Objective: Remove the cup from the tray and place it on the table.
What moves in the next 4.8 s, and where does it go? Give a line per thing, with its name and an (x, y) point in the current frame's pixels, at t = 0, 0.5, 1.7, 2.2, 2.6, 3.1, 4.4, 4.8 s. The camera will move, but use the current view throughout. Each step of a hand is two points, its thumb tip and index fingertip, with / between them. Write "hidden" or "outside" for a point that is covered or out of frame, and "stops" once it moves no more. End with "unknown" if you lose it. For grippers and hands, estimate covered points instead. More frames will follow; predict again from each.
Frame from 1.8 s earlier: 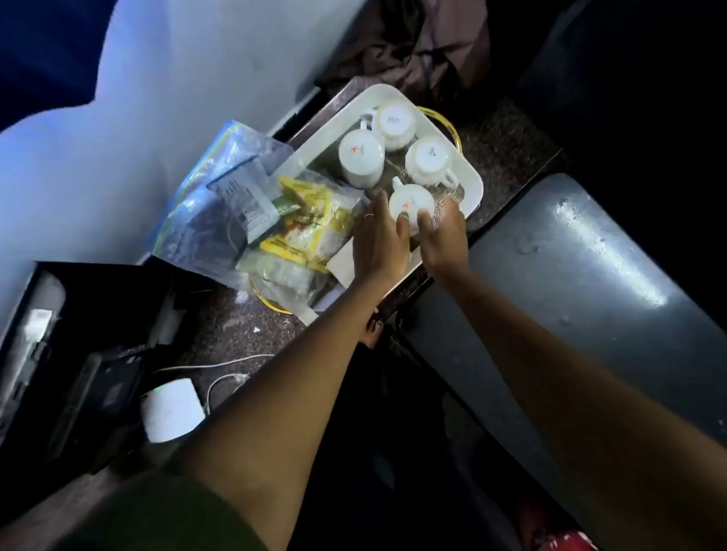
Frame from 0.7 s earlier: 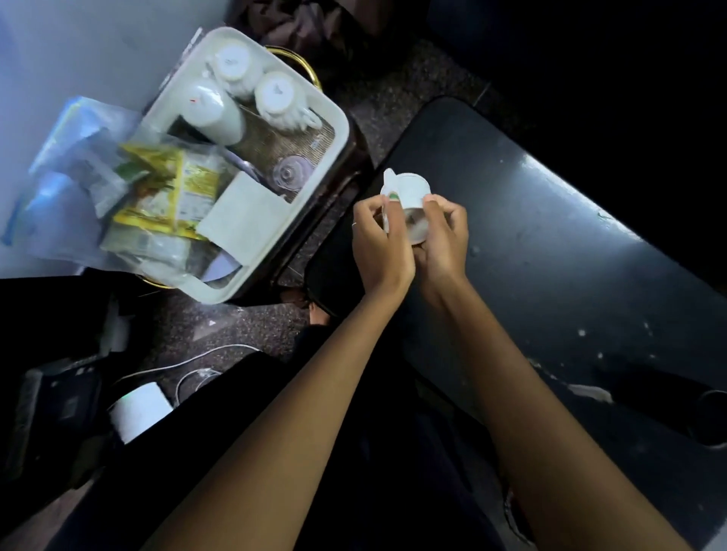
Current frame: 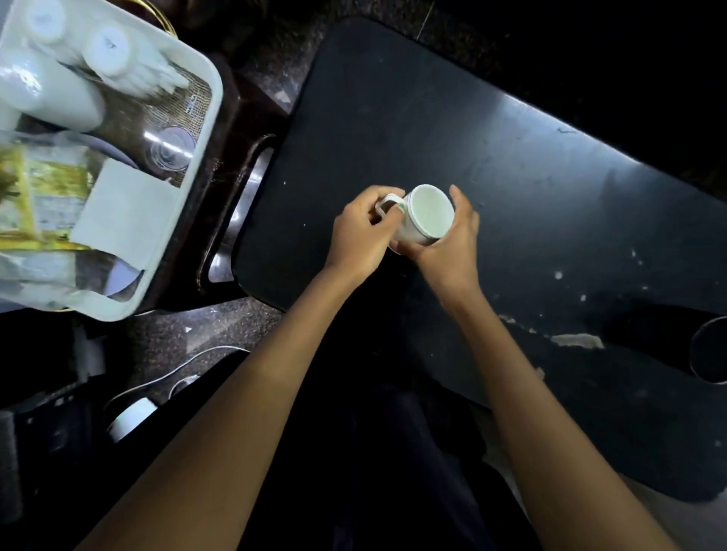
plain white mug: (424, 215) (418, 212) (452, 138) (447, 142) (455, 126) stops
plain white mug: (48, 89) (48, 89) (48, 89) (48, 89) (48, 89) (48, 89) (58, 81) (64, 79)
left hand: (395, 210)/(402, 196) (400, 215)/(399, 182) (425, 197)/(436, 126) (427, 203)/(415, 149) (443, 197)/(423, 138) (437, 199)/(419, 144) (45, 97)/outside (50, 96)/(17, 82)
right hand: (388, 236)/(450, 187) (400, 222)/(443, 187) (426, 199)/(465, 144) (450, 198)/(475, 144) (452, 185)/(485, 126) (456, 197)/(495, 151) (49, 116)/(43, 86) (56, 122)/(42, 78)

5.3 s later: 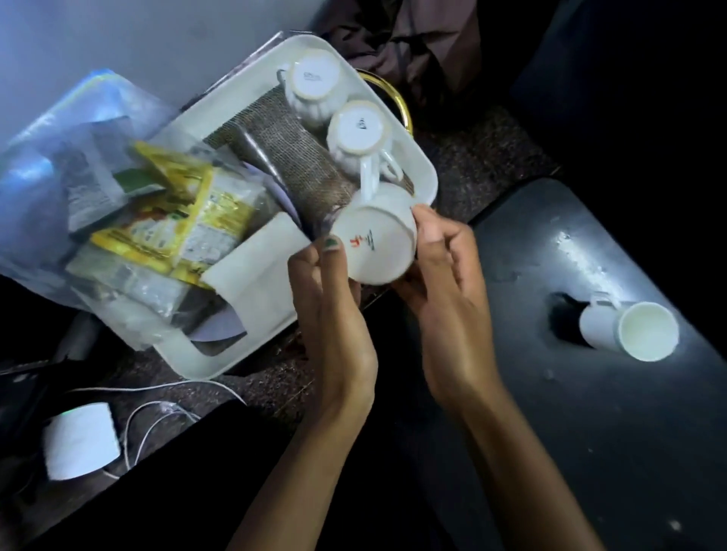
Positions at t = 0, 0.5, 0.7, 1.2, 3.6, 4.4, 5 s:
plain white mug: (373, 235) (567, 350) (618, 406) (676, 486) (680, 402) (685, 410) (685, 410)
left hand: (333, 240)/(341, 235) (608, 354)/(576, 338) (678, 432)/(645, 396) (702, 550)/(717, 469) (689, 476)/(708, 419) (593, 459)/(620, 422) (406, 284)/(398, 234)
right hand: (419, 229)/(402, 215) (582, 395)/(647, 343) (654, 465)/outside outside (658, 468)/(715, 429) (627, 480)/(641, 442) (463, 280)/(463, 239)

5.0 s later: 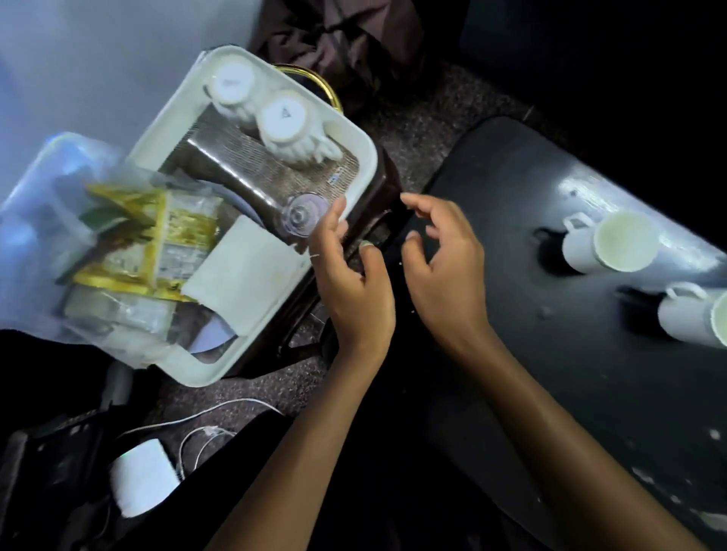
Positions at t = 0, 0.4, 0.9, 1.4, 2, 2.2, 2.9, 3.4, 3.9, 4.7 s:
fluted white teacup with gold trim: (291, 126) (291, 126) (298, 128) (421, 174) (552, 301) (560, 325) (584, 344) (564, 320) (567, 321) (570, 308)
left hand: (362, 250)/(343, 205) (297, 183)/(254, 149) (300, 181)/(267, 140) (397, 224)/(373, 166) (531, 303)/(530, 267) (553, 315)/(513, 276) (587, 378)/(579, 311) (565, 347)/(561, 291) (557, 355)/(522, 285) (575, 347)/(522, 297)
right hand: (413, 232)/(404, 193) (327, 154)/(330, 112) (321, 171)/(309, 120) (426, 190)/(447, 174) (565, 322)/(554, 286) (572, 359)/(563, 304) (556, 393)/(593, 318) (545, 356)/(577, 295) (550, 370)/(594, 308) (536, 359)/(578, 309)

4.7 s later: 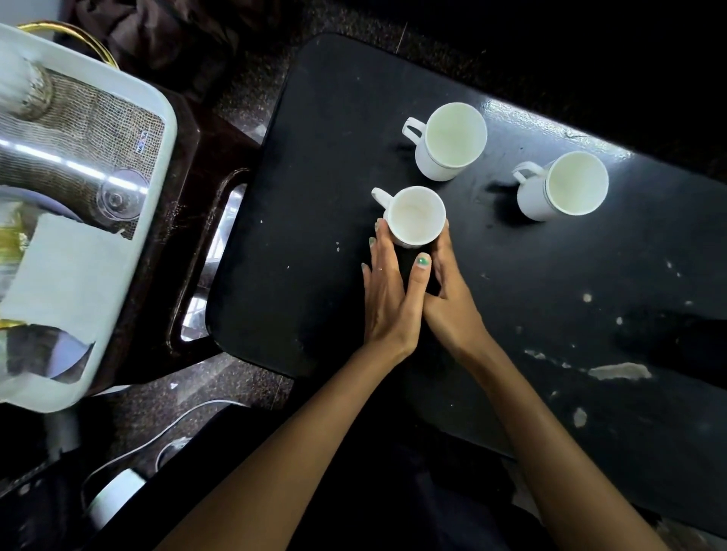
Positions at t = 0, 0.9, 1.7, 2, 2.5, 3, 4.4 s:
fluted white teacup with gold trim: (18, 83) (18, 83) (12, 69) (25, 91) (175, 142) (412, 215) (507, 282)
left hand: (423, 254)/(381, 220) (131, 190)/(101, 152) (29, 125)/outside (26, 150)/outside (122, 191)/(108, 156) (395, 218)/(367, 193) (496, 307)/(518, 251)
right hand: (399, 277)/(436, 217) (187, 179)/(141, 149) (31, 120)/(4, 45) (21, 136)/(13, 51) (117, 149)/(168, 121) (401, 246)/(448, 188) (494, 305)/(536, 256)

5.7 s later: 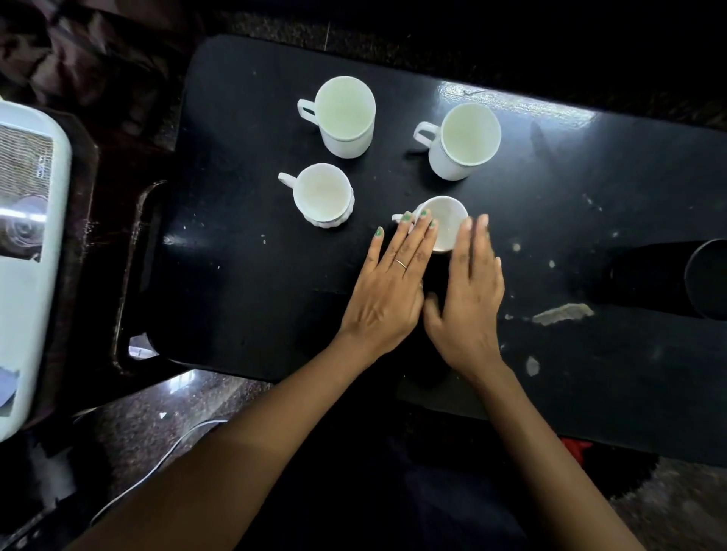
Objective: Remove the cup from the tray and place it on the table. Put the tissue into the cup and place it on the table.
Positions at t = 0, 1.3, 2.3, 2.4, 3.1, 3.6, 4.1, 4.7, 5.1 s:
fluted white teacup with gold trim: (441, 224) (442, 224) (428, 217) stops
stack of white tissues: (16, 309) (16, 309) (16, 309) (16, 309) (16, 309) (16, 309) (16, 309) (11, 285) outside
left hand: (416, 278)/(427, 223) (408, 200)/(366, 157) (362, 246)/(309, 236) (356, 243)/(304, 232) (377, 240)/(340, 226) (290, 232)/(284, 178) outside (4, 299)/outside outside
right hand: (432, 291)/(467, 222) (460, 206)/(484, 179) (447, 212)/(462, 193) (445, 213)/(461, 193) (459, 212)/(481, 191) (342, 209)/(334, 171) (4, 243)/outside (28, 277)/(25, 262) outside

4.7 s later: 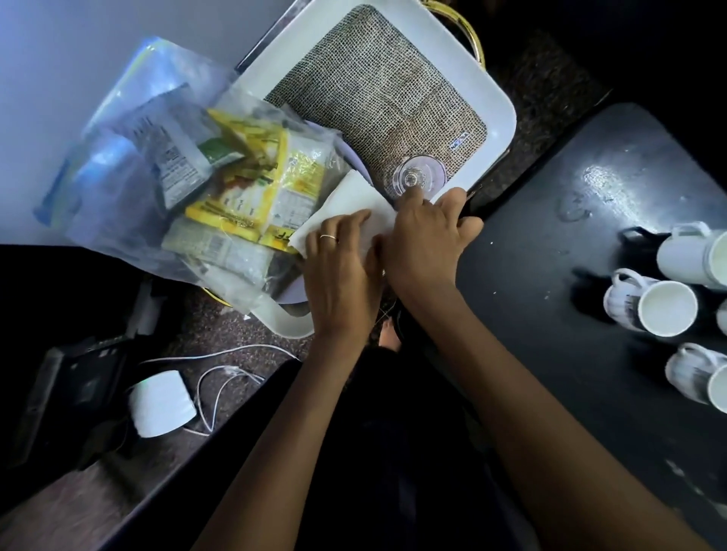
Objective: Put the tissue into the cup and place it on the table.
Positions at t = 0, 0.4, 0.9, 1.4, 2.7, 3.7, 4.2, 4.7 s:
stack of white tissues: (346, 210) (375, 204) (482, 212) (567, 275) outside outside outside outside
left hand: (377, 239)/(366, 209) (389, 232)/(351, 181) (481, 178)/(474, 177) (554, 257)/(566, 267) outside outside outside outside
right hand: (399, 230)/(400, 215) (391, 220)/(399, 212) (504, 197)/(507, 171) (613, 281)/(621, 267) outside outside outside outside

